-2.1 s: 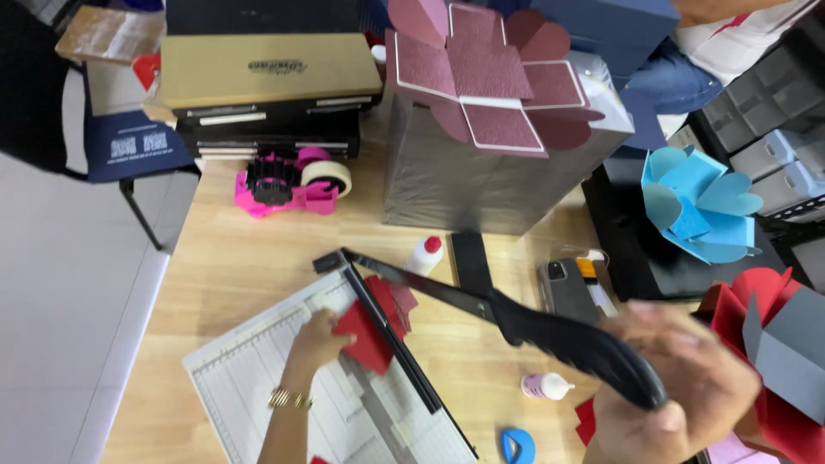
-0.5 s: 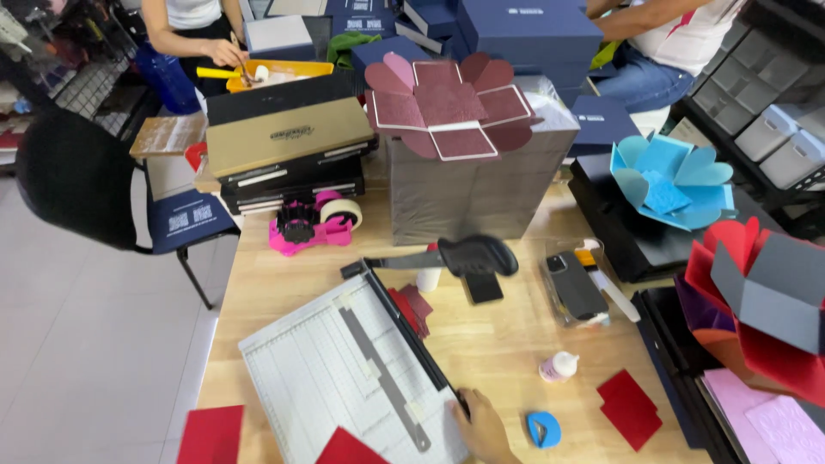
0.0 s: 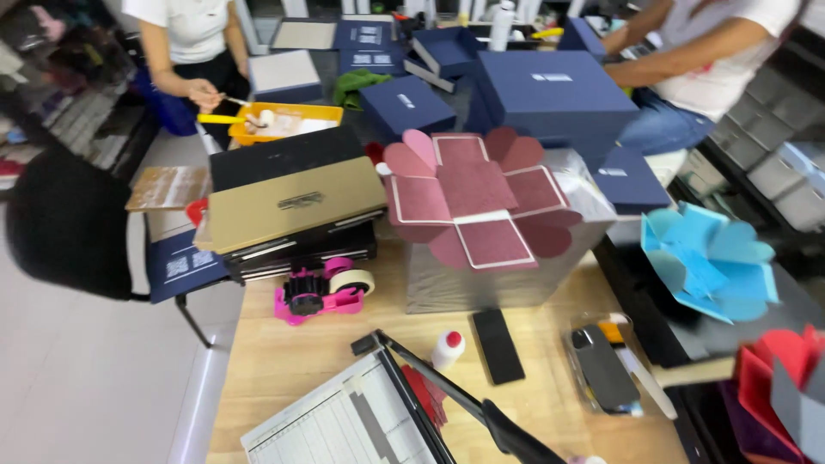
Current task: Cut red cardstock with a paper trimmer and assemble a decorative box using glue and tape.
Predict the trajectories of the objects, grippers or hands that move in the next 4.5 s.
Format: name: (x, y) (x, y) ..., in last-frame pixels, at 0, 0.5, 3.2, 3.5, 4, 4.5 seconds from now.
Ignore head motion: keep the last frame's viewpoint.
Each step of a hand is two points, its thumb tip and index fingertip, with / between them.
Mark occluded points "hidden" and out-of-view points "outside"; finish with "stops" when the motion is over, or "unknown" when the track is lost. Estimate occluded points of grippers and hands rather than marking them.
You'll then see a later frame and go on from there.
guillotine paper trimmer: outside (360, 463) outside stops
red cardstock square: hidden outside (469, 436) (444, 418) (396, 395) (395, 394)

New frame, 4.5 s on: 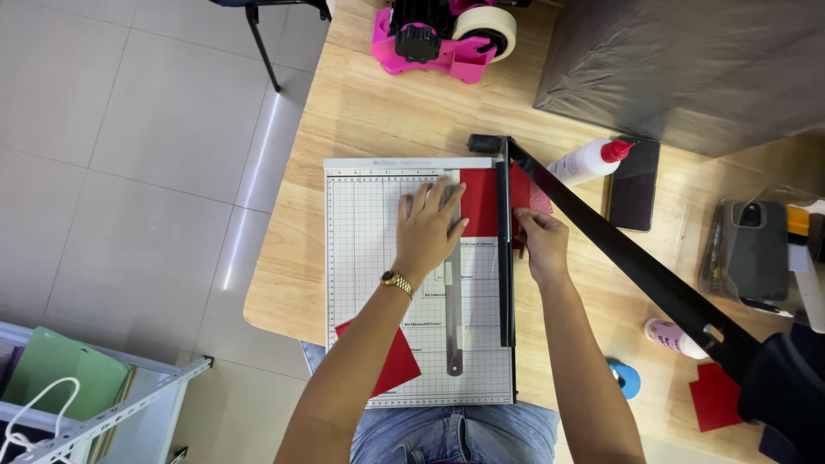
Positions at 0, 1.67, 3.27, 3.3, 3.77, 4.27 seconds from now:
guillotine paper trimmer: (420, 280) (417, 303) (418, 268) (419, 268) (423, 293) (427, 382)
right hand: (517, 212)/(515, 212) outside outside outside outside outside

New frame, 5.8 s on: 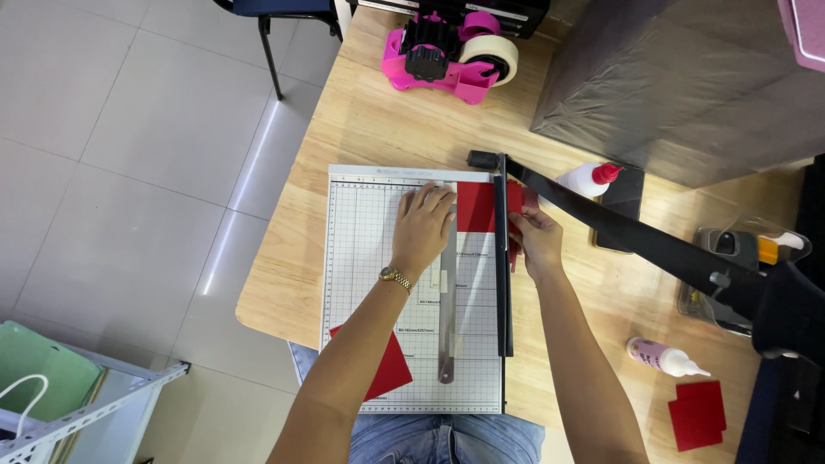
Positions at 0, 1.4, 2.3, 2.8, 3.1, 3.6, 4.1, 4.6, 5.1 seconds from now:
red cardstock square: (487, 206) (580, 335) (589, 458) (542, 434) (543, 439) (547, 436) (578, 440) (530, 421) (561, 261)
left hand: (453, 212)/(457, 196) (558, 367)/(551, 351) outside (508, 459)/(510, 453) (508, 463)/(509, 459) (512, 460)/(513, 454) outside/(519, 463) (521, 428)/(514, 415) (437, 266)/(441, 254)
right hand: (506, 214)/(513, 209) (583, 374)/(600, 336) outside/(613, 455) outside outside outside outside/(614, 447) (598, 409)/(608, 367) (587, 287)/(596, 278)

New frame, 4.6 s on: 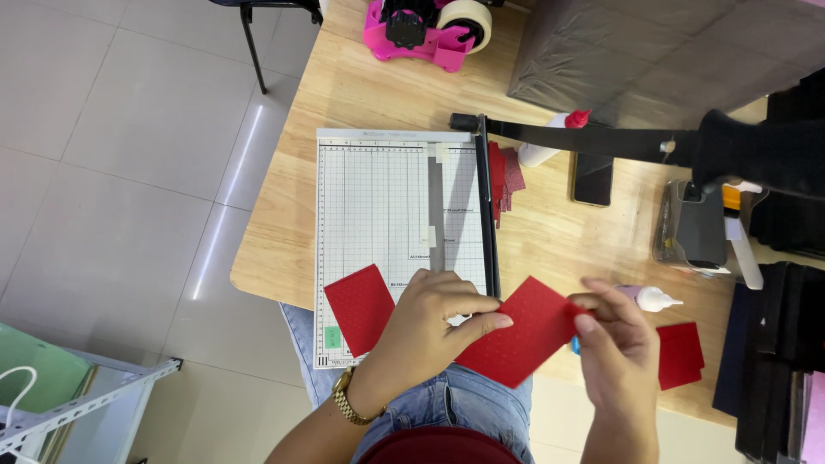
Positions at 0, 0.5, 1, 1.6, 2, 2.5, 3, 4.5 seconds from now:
guillotine paper trimmer: (404, 247) (404, 247) (404, 247) (404, 247) (404, 247) (404, 247) (404, 247) (400, 217)
red cardstock square: (518, 331) (543, 215) (470, 170) (468, 165) (467, 167) (465, 167) stops
left hand: (509, 324)/(503, 319) (426, 213)/(429, 203) (450, 183)/(451, 168) (444, 183)/(446, 163) (440, 180)/(442, 162) (437, 177)/(435, 156) (436, 175)/(439, 155) (443, 178)/(445, 153)
right hand: (581, 321)/(587, 284) (568, 237)/(576, 228) (498, 186)/(503, 180) (495, 177)/(499, 173) (493, 176)/(498, 173) (493, 178)/(498, 174) (492, 177)/(498, 173) (775, 225)/(791, 191)

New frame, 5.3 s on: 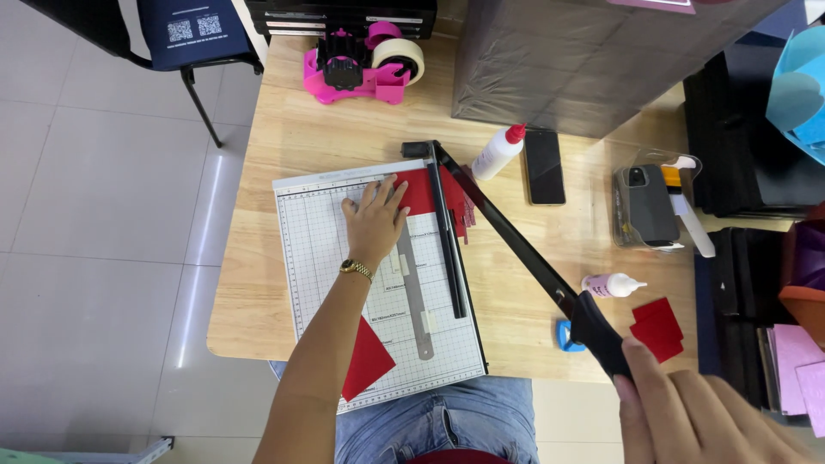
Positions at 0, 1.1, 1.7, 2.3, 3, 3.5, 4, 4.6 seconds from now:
guillotine paper trimmer: (376, 280) (378, 279) (380, 285) (393, 339) (367, 278) (365, 261) (371, 262) (379, 264)
red cardstock square: (419, 191) (422, 190) (422, 191) (424, 198) (425, 199) (421, 191) (422, 192) (441, 206)
left hand: (406, 207)/(405, 184) (410, 206)/(408, 183) (409, 207)/(409, 184) (414, 217)/(409, 189) (421, 220)/(420, 191) (415, 211)/(406, 180) (414, 209)/(403, 179) (433, 234)/(430, 208)
right hand: (627, 380)/(637, 343) (511, 441)/(531, 431) (581, 425)/(561, 397) (740, 205)/(688, 217) (760, 213)/(711, 235) (738, 234)/(743, 262) unknown

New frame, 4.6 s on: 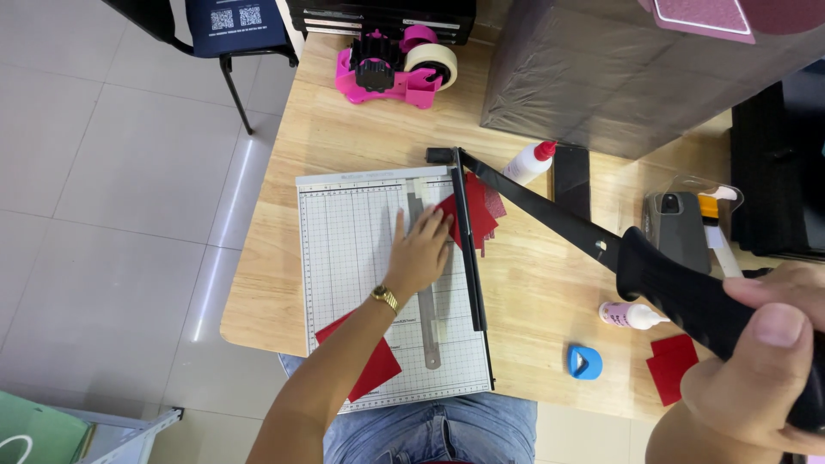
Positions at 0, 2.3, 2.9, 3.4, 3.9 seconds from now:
red cardstock square: (462, 215) (444, 202) stops
left hand: (451, 244)/(450, 217) (429, 224)/(430, 184) (437, 223)/(436, 192) stops
right hand: (789, 299)/(730, 301) (804, 349)/(740, 352) (711, 390)/(698, 373) outside outside/(535, 444)

